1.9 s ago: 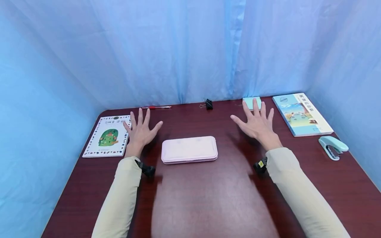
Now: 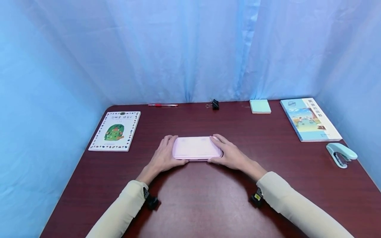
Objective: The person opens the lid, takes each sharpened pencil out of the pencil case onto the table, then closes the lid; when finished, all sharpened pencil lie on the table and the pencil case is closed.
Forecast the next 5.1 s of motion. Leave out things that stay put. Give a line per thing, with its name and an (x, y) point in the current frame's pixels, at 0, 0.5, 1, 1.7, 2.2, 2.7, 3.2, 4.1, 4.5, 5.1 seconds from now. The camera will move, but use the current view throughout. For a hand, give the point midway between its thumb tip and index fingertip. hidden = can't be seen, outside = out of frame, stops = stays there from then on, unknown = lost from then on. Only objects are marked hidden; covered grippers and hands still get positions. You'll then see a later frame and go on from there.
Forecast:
red pencil with white eraser: hidden hidden hidden hidden hidden hidden hidden (192, 146) (193, 148) (198, 140)
left hand: (186, 148) (186, 148) (186, 148) (185, 148) (186, 148) (180, 147) (177, 144) stops
right hand: (212, 147) (212, 148) (212, 148) (212, 148) (213, 148) (212, 145) (223, 122) (208, 145) (207, 147) (219, 140)

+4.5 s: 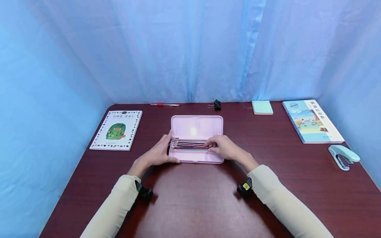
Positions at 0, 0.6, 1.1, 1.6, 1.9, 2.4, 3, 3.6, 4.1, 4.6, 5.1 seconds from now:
red pencil with white eraser: (195, 148) (200, 140) (242, 137) (254, 135) stops
light pink pencil with black eraser: hidden hidden hidden hidden hidden hidden (195, 151) (196, 150) (221, 141) (252, 142) (255, 142)
right hand: (209, 147) (222, 141) (258, 139) (269, 136) (269, 134) (241, 134) (214, 149) (212, 149) (238, 142) (267, 141) (269, 142)

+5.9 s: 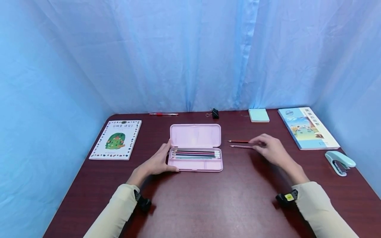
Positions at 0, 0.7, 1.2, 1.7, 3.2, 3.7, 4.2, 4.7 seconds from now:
mint green pencil: (196, 157) (196, 157) (203, 152) (249, 151) (260, 156) stops
dark blue striped pencil: hidden hidden hidden hidden (196, 158) (196, 158) (196, 157) (206, 154)
right hand: (254, 145) (210, 157) (220, 152) (262, 152) (242, 148) (208, 156) (207, 157) (220, 152)

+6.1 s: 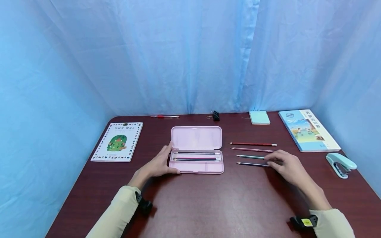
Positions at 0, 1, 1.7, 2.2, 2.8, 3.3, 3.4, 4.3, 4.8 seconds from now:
navy blue pencil: hidden hidden (196, 159) (209, 153) (261, 170) (269, 174) stops
right hand: (267, 160) (209, 156) (209, 157) (222, 153) (275, 169) (282, 173) (283, 173) (214, 156) (209, 158)

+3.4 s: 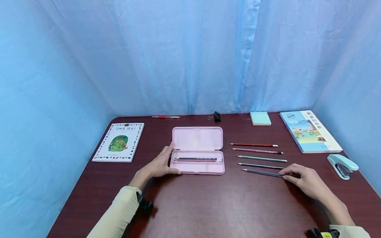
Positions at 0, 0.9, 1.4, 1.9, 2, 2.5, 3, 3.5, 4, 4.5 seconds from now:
black and silver striped pencil: (198, 159) (198, 159) (198, 159) (197, 160) (198, 159) (203, 156) (248, 166) (270, 182) stops
right hand: (284, 174) (215, 156) (209, 158) (210, 161) (210, 162) (215, 156) (257, 165) (282, 182) (284, 182) (281, 178)

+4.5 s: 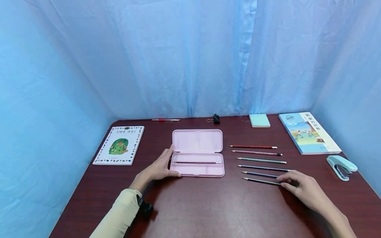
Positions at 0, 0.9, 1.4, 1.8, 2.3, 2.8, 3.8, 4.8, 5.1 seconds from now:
dark pink striped pencil: (198, 163) (198, 163) (197, 163) (197, 163) (200, 160) (245, 166) (276, 193) stops
right hand: (280, 180) (212, 163) (212, 163) (212, 163) (220, 159) (259, 168) (291, 193) (285, 184) (259, 166)

